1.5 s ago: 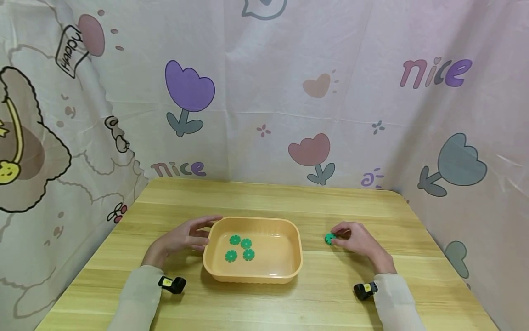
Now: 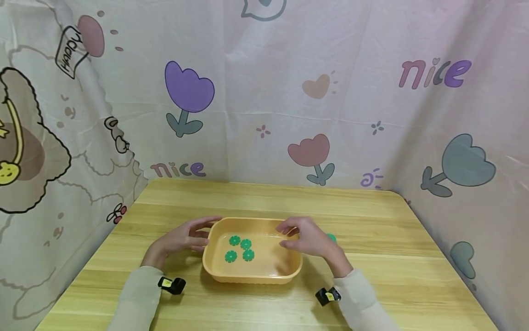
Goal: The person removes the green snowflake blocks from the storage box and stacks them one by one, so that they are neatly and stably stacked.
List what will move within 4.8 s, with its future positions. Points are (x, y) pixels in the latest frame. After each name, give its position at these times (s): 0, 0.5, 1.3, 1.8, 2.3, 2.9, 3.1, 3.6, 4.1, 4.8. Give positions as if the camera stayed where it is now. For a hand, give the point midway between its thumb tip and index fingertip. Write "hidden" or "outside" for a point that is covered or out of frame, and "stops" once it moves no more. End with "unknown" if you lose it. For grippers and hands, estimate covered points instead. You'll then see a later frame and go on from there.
green snowflake block: (248, 256) (248, 256) (249, 255) (250, 258) (252, 259) (255, 251) (261, 248) (282, 235) (298, 231) (317, 229)
right hand: (273, 241) (250, 252) (241, 260) (244, 262) (245, 264) (249, 256) (255, 252) (277, 240) (293, 236) (313, 233)

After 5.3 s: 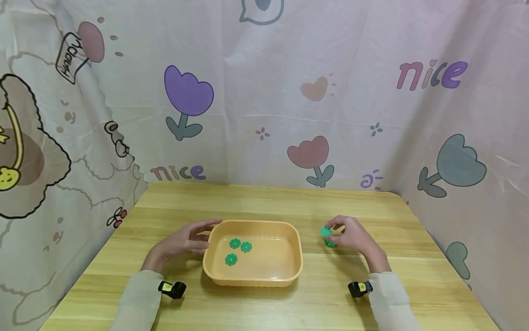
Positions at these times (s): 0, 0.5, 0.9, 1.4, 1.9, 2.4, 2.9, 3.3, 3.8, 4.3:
right hand: (322, 236) (326, 241) (328, 242) (327, 243) (327, 244) (327, 244) (327, 243) (324, 237) (297, 232) (274, 235)

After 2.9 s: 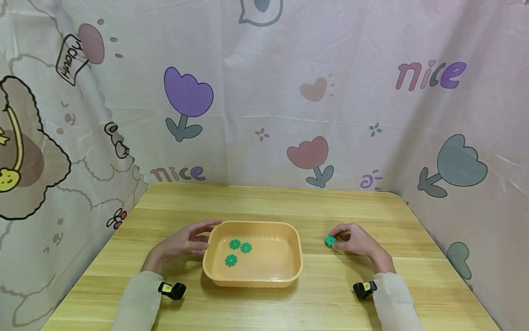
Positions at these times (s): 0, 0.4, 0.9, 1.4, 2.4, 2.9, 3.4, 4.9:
green snowflake block: (246, 247) (246, 247) (246, 247) (246, 247) (246, 247) (246, 248) (247, 253) (252, 259)
right hand: (327, 244) (324, 238) (297, 232) (273, 235) (241, 248) (238, 252) (240, 255) (247, 261)

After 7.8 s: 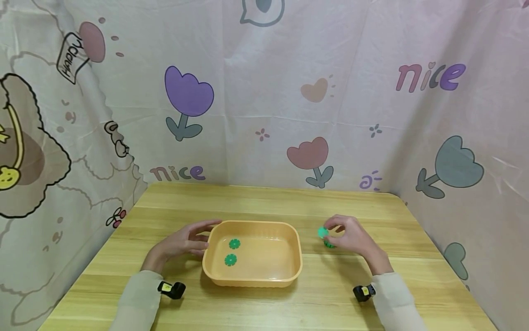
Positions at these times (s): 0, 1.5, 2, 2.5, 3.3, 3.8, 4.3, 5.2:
right hand: (319, 237) (328, 243) (328, 243) (327, 243) (324, 234) (300, 228) (277, 232) (237, 251)

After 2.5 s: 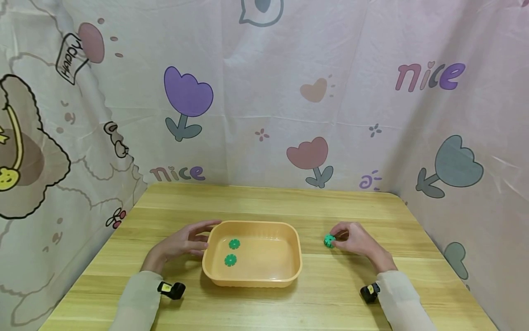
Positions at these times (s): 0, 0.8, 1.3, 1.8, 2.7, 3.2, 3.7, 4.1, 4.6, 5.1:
green snowflake block: (231, 260) (231, 260) (231, 260) (231, 260) (231, 260) (231, 260) (230, 260) (224, 263) (226, 272) (232, 269)
right hand: (327, 242) (323, 234) (300, 227) (277, 232) (237, 251) (223, 264) (224, 266) (222, 269) (219, 276) (223, 278)

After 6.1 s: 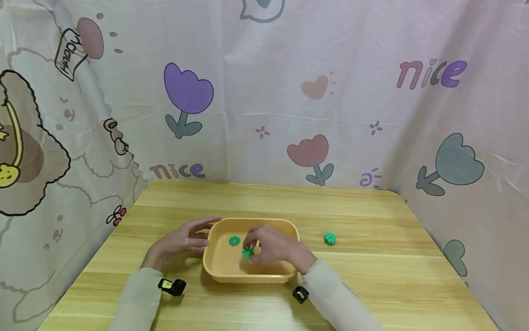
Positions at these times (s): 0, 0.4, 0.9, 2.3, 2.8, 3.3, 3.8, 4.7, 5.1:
green snowflake block: (248, 252) (266, 243) (294, 232) (331, 235) stops
right hand: (240, 259) (260, 249) (289, 236) (327, 239) stops

